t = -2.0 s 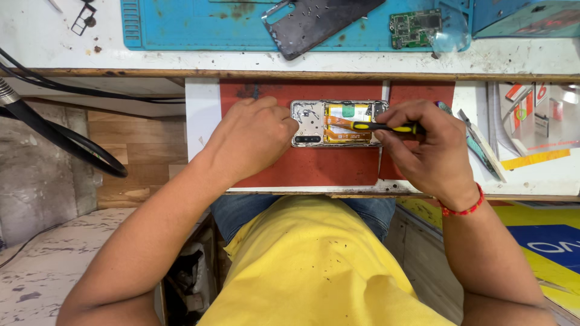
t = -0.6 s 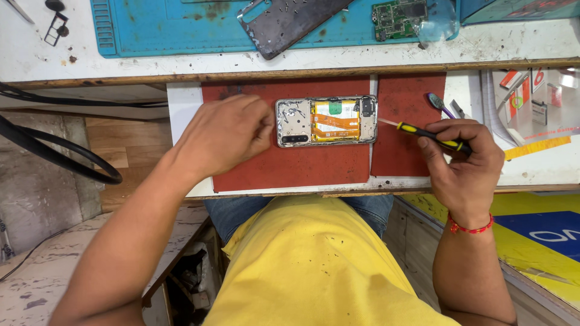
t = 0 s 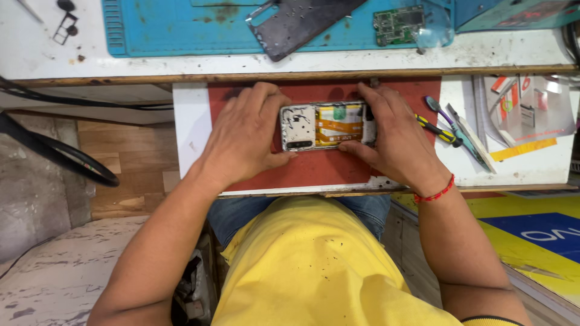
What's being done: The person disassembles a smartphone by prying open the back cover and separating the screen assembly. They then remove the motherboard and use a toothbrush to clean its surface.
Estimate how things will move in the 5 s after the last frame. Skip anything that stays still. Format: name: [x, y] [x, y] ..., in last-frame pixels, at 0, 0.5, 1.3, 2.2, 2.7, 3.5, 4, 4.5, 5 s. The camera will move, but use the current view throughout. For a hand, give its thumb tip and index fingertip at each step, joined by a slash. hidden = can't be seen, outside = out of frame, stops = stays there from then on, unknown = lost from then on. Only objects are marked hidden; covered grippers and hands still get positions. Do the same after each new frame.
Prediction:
smartphone with its back cover off: [327, 126] [351, 122] [367, 145] [309, 152] [345, 147] [277, 133] [278, 131] [282, 128] [282, 126]
left hand: [287, 160]/[283, 101] [258, 151]/[244, 89] [313, 177]/[308, 143] [301, 148]/[312, 142] [294, 176]/[303, 152] [315, 157]/[284, 128] [314, 149]/[289, 129] [320, 147]/[293, 128] [322, 146]/[292, 126]
right hand: [351, 142]/[364, 88] [372, 135]/[365, 138] [390, 163]/[396, 153] [347, 174]/[347, 156] [393, 142]/[414, 134] [328, 167]/[324, 162] [328, 163]/[327, 160] stops

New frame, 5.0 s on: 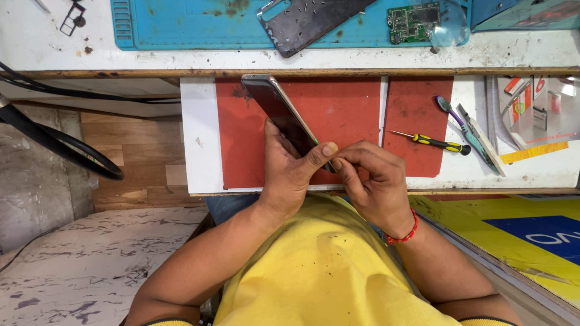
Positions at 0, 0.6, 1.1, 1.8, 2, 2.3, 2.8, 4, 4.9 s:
smartphone with its back cover off: [289, 123] [268, 163] [266, 171] [263, 168] [261, 168] [281, 137] [299, 120] [291, 115] [297, 123]
left hand: [329, 145]/[299, 123] [322, 177]/[273, 145] [324, 178]/[271, 149] [321, 170]/[266, 148] [321, 171]/[267, 148] [332, 163]/[289, 139] [338, 143]/[299, 114] [290, 122]/[294, 87] [296, 127]/[276, 92]
right hand: [337, 161]/[335, 158] [330, 173]/[338, 175] [329, 169]/[336, 170] [331, 162]/[334, 160] [328, 162]/[334, 162] [325, 173]/[334, 164] [336, 163]/[341, 162] outside [331, 172]/[334, 150]

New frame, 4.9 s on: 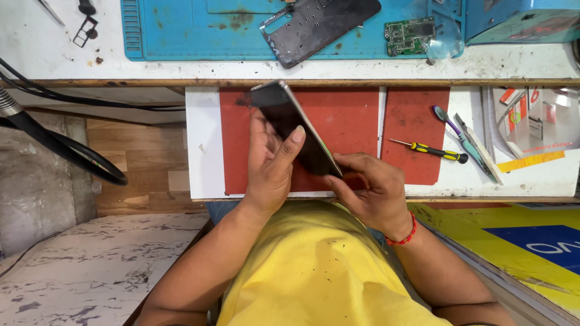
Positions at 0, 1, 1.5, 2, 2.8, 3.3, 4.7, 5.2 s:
smartphone with its back cover off: [297, 130] [293, 138] [315, 158] [337, 153] [340, 138] stops
left hand: [297, 135]/[278, 100] [297, 139]/[278, 107] [319, 148]/[316, 129] [350, 135]/[350, 128] [359, 126]/[359, 113] [359, 124]/[360, 111] [359, 104]/[340, 122] [363, 101]/[341, 120]
right hand: [331, 179]/[334, 157] [336, 170]/[332, 164] [336, 199]/[343, 203] [344, 197]/[341, 196] [335, 182]/[333, 175] [335, 177]/[333, 172] [339, 174]/[331, 168] [337, 171]/[327, 164]

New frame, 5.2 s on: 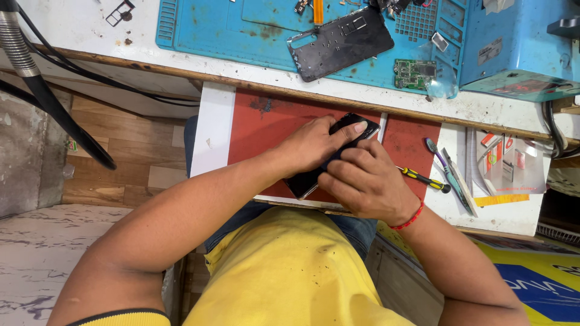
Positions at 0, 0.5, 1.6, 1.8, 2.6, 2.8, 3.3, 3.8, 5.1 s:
smartphone with its back cover off: [332, 156] [328, 161] [320, 147] [318, 146] [315, 145] [314, 145] [313, 143] [320, 145] [332, 156]
left hand: [361, 126]/[336, 141] [354, 130]/[333, 149] [312, 116]/[319, 123] [308, 115]/[316, 117] [304, 117]/[311, 119] [301, 116]/[308, 120] [300, 113]/[306, 119] [316, 119]/[316, 120] [334, 124]/[332, 130]
right hand: [330, 185]/[323, 178] [349, 175]/[348, 172] [343, 183]/[344, 174] [341, 182]/[344, 172] [339, 182]/[342, 171] [339, 186]/[340, 172] [339, 183]/[341, 173] [339, 173]/[344, 167] [337, 192]/[341, 188]

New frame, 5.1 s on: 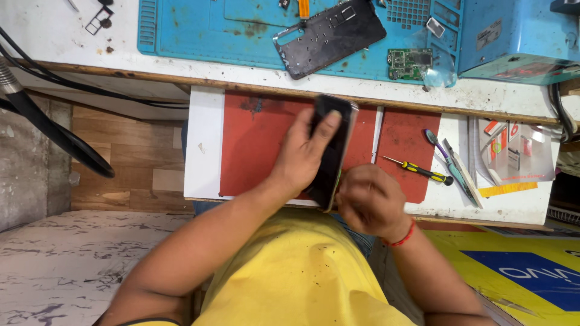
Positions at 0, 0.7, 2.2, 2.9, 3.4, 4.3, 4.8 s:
smartphone with its back cover off: [331, 152] [338, 170] [330, 174] [334, 170] [332, 168] [321, 175] [327, 177]
left hand: [330, 119]/[329, 125] [368, 143]/[340, 154] [363, 146]/[340, 161] [369, 142]/[346, 157] [369, 142]/[342, 158] [341, 136]/[350, 176] [350, 138]/[360, 171]
right hand: [336, 189]/[340, 185] [337, 209]/[327, 208] [367, 167]/[365, 162] [335, 196]/[331, 190] [336, 192]/[331, 183] [341, 169]/[349, 134] [349, 172]/[358, 147]

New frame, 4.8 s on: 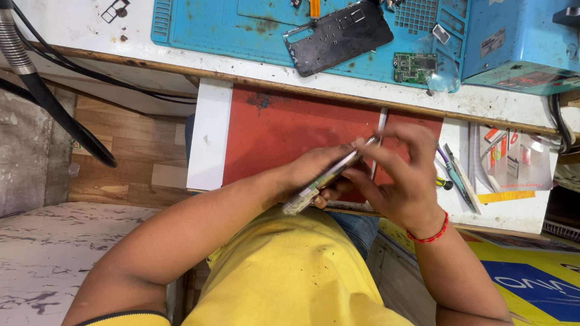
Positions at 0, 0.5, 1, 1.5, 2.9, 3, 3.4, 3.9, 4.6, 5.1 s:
smartphone with its back cover off: [328, 177] [321, 153] [315, 150] [312, 152] [302, 201] [301, 204] [301, 207] [305, 195] [311, 181] [312, 182]
left hand: [352, 140]/[361, 173] [298, 119]/[317, 125] [295, 123]/[308, 125] [299, 127]/[307, 126] [295, 266]/[317, 200] [293, 269]/[317, 205] [293, 269]/[318, 209] [296, 256]/[324, 183] [302, 243]/[330, 180] [303, 243]/[329, 181]
right hand: [350, 173]/[361, 148] [345, 188]/[346, 178] [343, 183]/[347, 175] [341, 188]/[343, 180] [321, 222]/[339, 218] [318, 227]/[334, 224] [317, 232]/[331, 225] [323, 199]/[337, 198] [327, 196]/[342, 194] [326, 199]/[343, 197]

